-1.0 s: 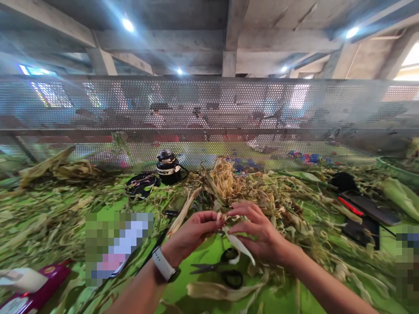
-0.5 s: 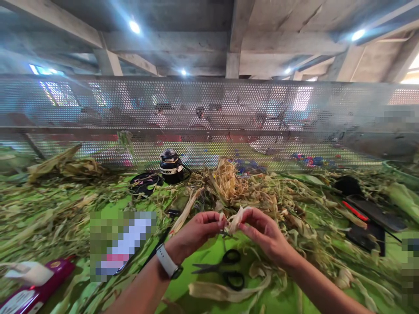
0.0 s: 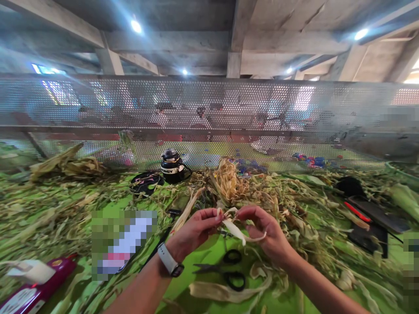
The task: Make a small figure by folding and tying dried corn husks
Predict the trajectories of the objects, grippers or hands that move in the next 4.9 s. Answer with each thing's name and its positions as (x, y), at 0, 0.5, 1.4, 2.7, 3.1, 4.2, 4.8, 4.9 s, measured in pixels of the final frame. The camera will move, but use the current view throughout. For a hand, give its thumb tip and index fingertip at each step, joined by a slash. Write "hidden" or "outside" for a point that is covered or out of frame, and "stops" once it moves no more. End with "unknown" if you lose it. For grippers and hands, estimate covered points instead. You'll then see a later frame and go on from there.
knotted pale corn husk strip: (228, 222) (227, 227) (232, 227) (231, 232) (230, 233) (245, 253) (231, 222) (228, 217)
left hand: (223, 220)/(222, 218) (220, 223)/(219, 221) (235, 230)/(226, 226) (241, 243)/(232, 233) (240, 253)/(233, 252) (259, 271)/(253, 277) (239, 231)/(238, 233) (238, 229)/(237, 225)
right hand: (244, 226)/(239, 219) (244, 249)/(238, 249) (238, 231)/(237, 240) (231, 230)/(233, 221) (231, 238)/(234, 235) (233, 221)/(236, 229) (246, 212)/(246, 214) (245, 215)/(248, 224)

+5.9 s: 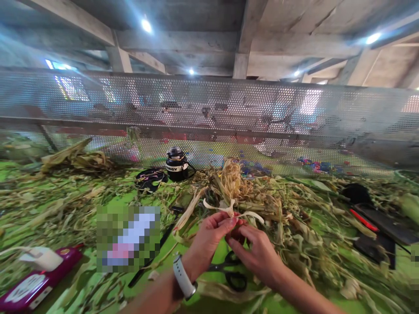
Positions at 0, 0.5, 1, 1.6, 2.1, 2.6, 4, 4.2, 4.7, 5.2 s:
knotted pale corn husk strip: (232, 214) (233, 214) (232, 215) (234, 232) (239, 243) (244, 246) (241, 229) (237, 226) (231, 214) (235, 218)
left hand: (238, 221)/(238, 220) (240, 219)/(241, 219) (237, 219)/(236, 216) (245, 245)/(244, 237) (253, 260)/(249, 257) (254, 261)/(252, 261) (246, 232)/(244, 241) (242, 228)/(242, 231) (235, 220)/(236, 216) (235, 220)/(232, 207)
right hand: (229, 239)/(234, 246) (228, 248)/(232, 261) (227, 268)/(231, 277) (242, 232)/(237, 222) (245, 234)/(240, 231) (241, 236)/(232, 237) (246, 217)/(252, 230) (248, 215)/(251, 219) (240, 224)/(243, 230) (239, 225)/(235, 223)

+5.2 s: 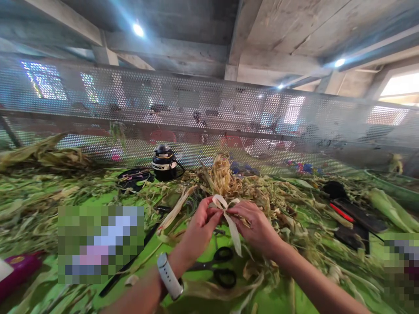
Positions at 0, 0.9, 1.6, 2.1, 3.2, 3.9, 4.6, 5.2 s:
knotted pale corn husk strip: (225, 210) (229, 209) (230, 211) (225, 214) (220, 207) (216, 205) (218, 206) (222, 227)
left hand: (225, 212)/(222, 201) (224, 214)/(223, 207) (228, 214)/(227, 213) (225, 210)/(229, 216) (222, 210)/(223, 208) (219, 208)/(220, 206) (223, 211)/(224, 211) (245, 243)/(242, 253)
right hand: (229, 217)/(225, 216) (233, 214)/(230, 216) (235, 213)/(230, 215) (231, 218)/(230, 220) (225, 220)/(229, 232) (233, 215)/(237, 230) (239, 213)/(239, 224) (227, 222)/(225, 227)

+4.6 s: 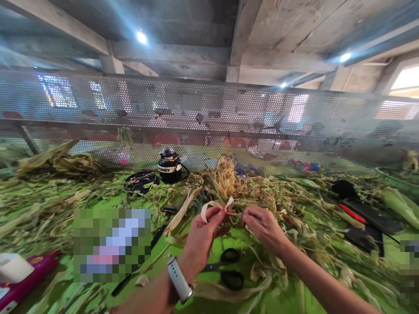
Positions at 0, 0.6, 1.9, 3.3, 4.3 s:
knotted pale corn husk strip: (223, 208) (227, 228) (226, 217) (232, 218) (225, 226)
left hand: (228, 212)/(229, 212) (251, 244)/(248, 254) (230, 217)/(234, 212) (239, 226)/(239, 219) (233, 228)/(234, 227)
right hand: (244, 214)/(245, 225) (232, 224)/(231, 229) (229, 243)/(221, 248) (237, 214)/(240, 217) (233, 225)/(234, 227)

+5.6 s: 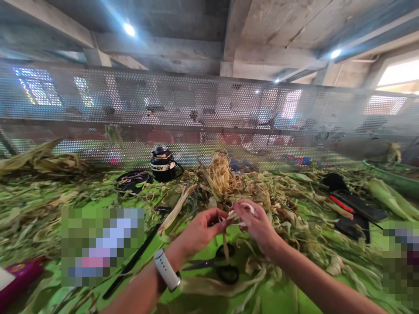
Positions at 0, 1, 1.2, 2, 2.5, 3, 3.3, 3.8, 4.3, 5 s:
knotted pale corn husk strip: (230, 218) (218, 202) (218, 204) (220, 215) (229, 221) (221, 215) (225, 220) (227, 219) stops
left hand: (235, 224)/(231, 223) (217, 204)/(213, 204) (216, 205)/(213, 203) (222, 211)/(221, 211) (238, 229)/(235, 229) (228, 219)/(224, 217) (231, 223)/(224, 219) (233, 219)/(223, 218) (235, 218)/(221, 218) (232, 220)/(221, 218)
right hand: (232, 206)/(232, 213) (228, 209)/(228, 205) (220, 221)/(221, 224) (223, 229)/(223, 230) (235, 207)/(234, 212) (242, 221)/(226, 219) (232, 226)/(229, 227) (236, 225)/(238, 235) (236, 222)/(238, 232) (231, 226)/(234, 236)

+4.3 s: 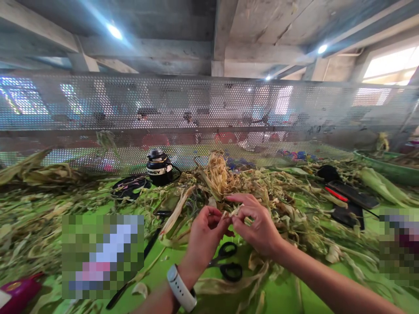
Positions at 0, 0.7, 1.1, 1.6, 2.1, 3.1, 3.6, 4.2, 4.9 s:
knotted pale corn husk strip: (229, 215) (229, 216) (224, 214) (225, 215) (236, 227) (227, 224) (218, 208) (219, 209) (213, 210)
left hand: (236, 216)/(222, 217) (232, 218)/(221, 217) (233, 221)/(223, 218) (231, 224)/(222, 203) (247, 239)/(244, 246) (236, 224)/(233, 235) (221, 210)/(221, 208) (221, 211)/(226, 206) (214, 204)/(219, 206)
right hand: (236, 219)/(239, 230) (232, 224)/(236, 234) (227, 217)/(232, 223) (232, 218)/(232, 221) (230, 207)/(233, 212) (232, 204)/(240, 212) (228, 215)/(239, 228) (215, 231)/(221, 244) (216, 233)/(226, 244)

